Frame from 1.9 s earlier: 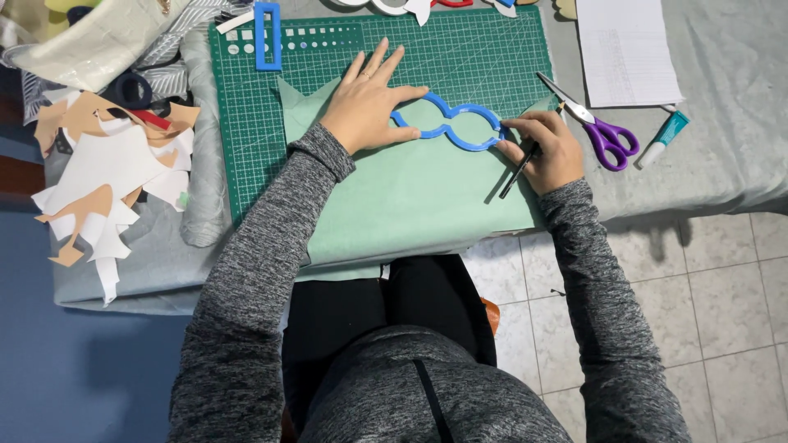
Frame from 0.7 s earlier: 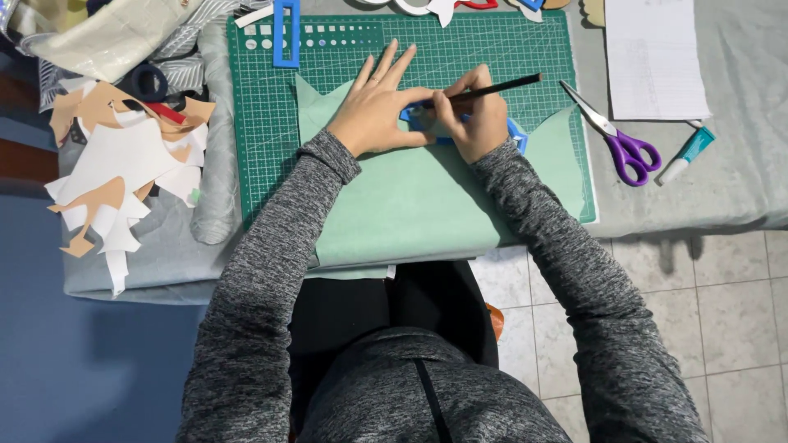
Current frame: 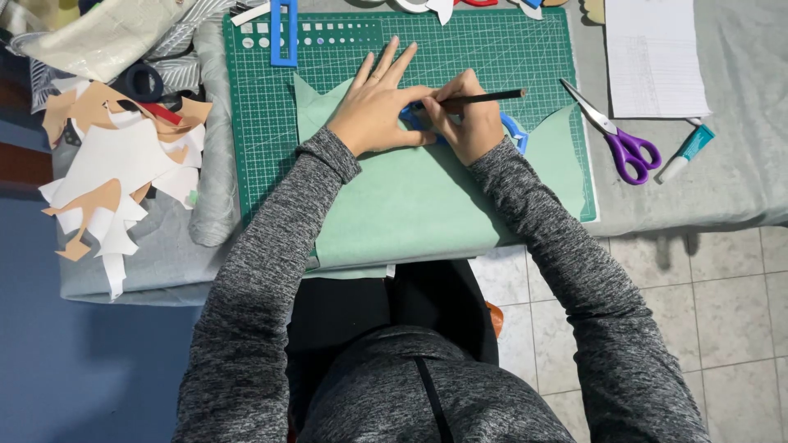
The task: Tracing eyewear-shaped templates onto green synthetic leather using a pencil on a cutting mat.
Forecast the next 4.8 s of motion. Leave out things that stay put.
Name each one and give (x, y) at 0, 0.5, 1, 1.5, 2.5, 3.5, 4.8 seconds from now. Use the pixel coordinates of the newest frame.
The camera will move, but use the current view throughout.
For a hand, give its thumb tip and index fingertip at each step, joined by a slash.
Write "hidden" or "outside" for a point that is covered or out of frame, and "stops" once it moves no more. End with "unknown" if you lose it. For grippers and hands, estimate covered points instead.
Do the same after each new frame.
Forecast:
black pencil: (472, 98) (483, 93) (517, 75) (535, 75) (487, 87) (530, 118) (586, 125)
right hand: (427, 100)/(444, 97) (438, 101)/(455, 101) (472, 103)/(487, 96) (485, 102)/(503, 95) (440, 94)/(456, 92) (488, 115)/(506, 118) (543, 127)/(558, 128)

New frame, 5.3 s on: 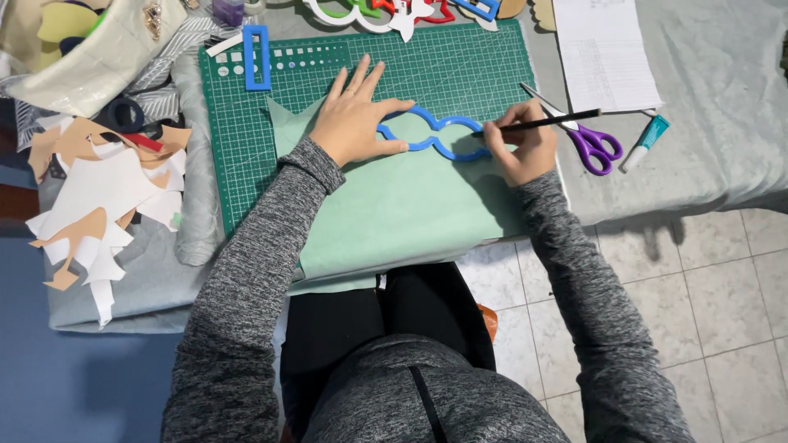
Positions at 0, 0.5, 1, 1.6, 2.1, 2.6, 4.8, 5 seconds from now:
blue eyewear-shaped template: (435, 134) (435, 133) (435, 133) (435, 132) (433, 130) (431, 131) outside outside
black pencil: (537, 123) (503, 127) (531, 108) (535, 94) (542, 96) (485, 145) hidden (590, 112)
left hand: (406, 146)/(407, 102) (407, 147)/(408, 101) (405, 147)/(408, 100) (405, 146)/(407, 98) (404, 145)/(406, 98) (406, 143)/(406, 99) (391, 97)/(366, 57) (389, 98)/(376, 64)
right hand: (489, 125)/(506, 126) (459, 128)/(479, 126) (488, 131)/(506, 126) (495, 122)/(512, 112) (503, 121)/(514, 109) (447, 163)/(462, 106) unknown

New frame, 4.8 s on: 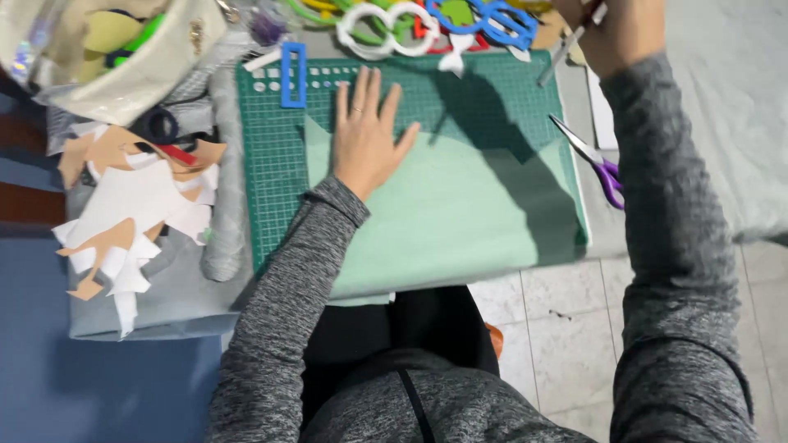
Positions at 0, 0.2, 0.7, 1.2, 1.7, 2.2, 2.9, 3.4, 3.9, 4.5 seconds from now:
yellow eyewear-shaped template: hidden (548, 97) (515, 181) (521, 165) (525, 169) (522, 174) (523, 180) (473, 170) (361, 181) (361, 181)
black pencil: hidden (617, 153) (585, 210) (577, 210) (586, 214) (586, 210) (585, 217) (544, 221) (434, 199) (436, 200)
left hand: (417, 124)/(394, 84) (416, 126)/(406, 92) (416, 138)/(424, 127) (506, 185)/(505, 131) (497, 185)/(494, 130) (497, 182)/(490, 134) (480, 208)/(480, 159) (368, 256)/(351, 216) (351, 207)/(327, 157) (353, 202)/(333, 161)

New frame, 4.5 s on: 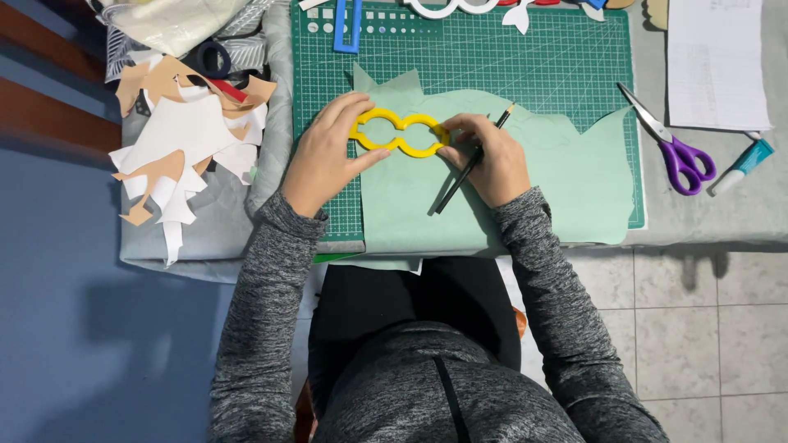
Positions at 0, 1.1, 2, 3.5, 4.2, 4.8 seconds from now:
black pencil: (474, 160) (474, 159) (474, 160) (503, 144) (419, 100) (416, 104)
right hand: (437, 150)/(445, 123) (434, 149)/(443, 124) (435, 150)/(445, 124) (457, 115)/(450, 118) (374, 113)/(391, 106) (368, 120)/(383, 114)

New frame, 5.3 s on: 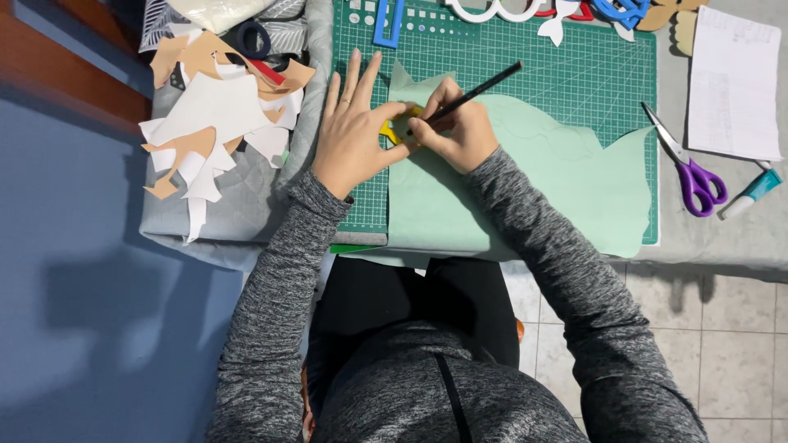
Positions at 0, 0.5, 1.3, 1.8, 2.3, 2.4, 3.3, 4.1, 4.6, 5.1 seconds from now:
black pencil: (464, 98) (479, 81) (473, 95) (462, 105) (471, 120) (476, 130) (518, 121) (521, 134) (496, 130) (520, 111)
right hand: (415, 125)/(430, 119) (433, 117)/(449, 107) (422, 114)/(438, 108) (411, 117)/(428, 109) (428, 122)/(443, 118) (433, 129)/(446, 125) (468, 124)/(485, 123) (474, 138)/(489, 133) (446, 133)/(466, 129) (467, 136)/(483, 131)

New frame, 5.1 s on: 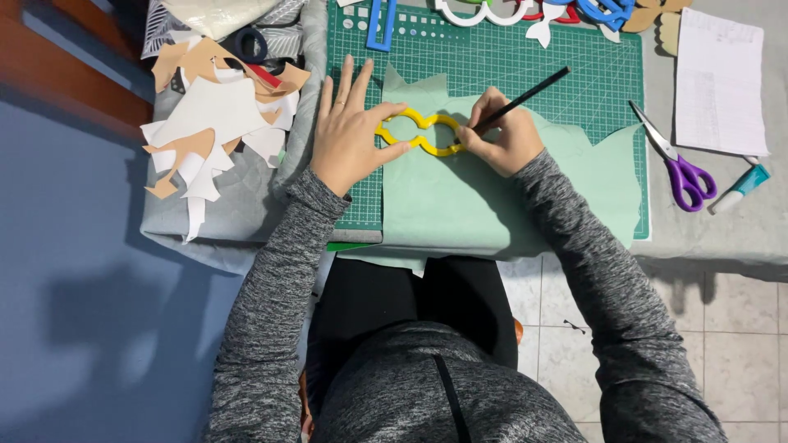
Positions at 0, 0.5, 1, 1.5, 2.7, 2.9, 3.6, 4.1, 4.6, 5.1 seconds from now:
yellow eyewear-shaped template: (421, 130) (421, 131) (421, 135) (484, 130) (496, 157) stops
black pencil: (511, 106) (519, 90) (500, 150) (566, 155) (572, 181) stops
left hand: (405, 145)/(401, 106) (404, 145)/(401, 106) (402, 144)/(401, 110) (410, 157)/(398, 108) (471, 170)/(471, 130) (470, 170)/(471, 131) (471, 169)/(471, 132) (471, 167)/(470, 132) (471, 169)/(469, 134) (474, 167)/(479, 132)
right hand: (460, 132)/(476, 127) (468, 124)/(485, 118) (458, 157)/(465, 127) (522, 155)/(532, 135) (529, 175)/(541, 152) stops

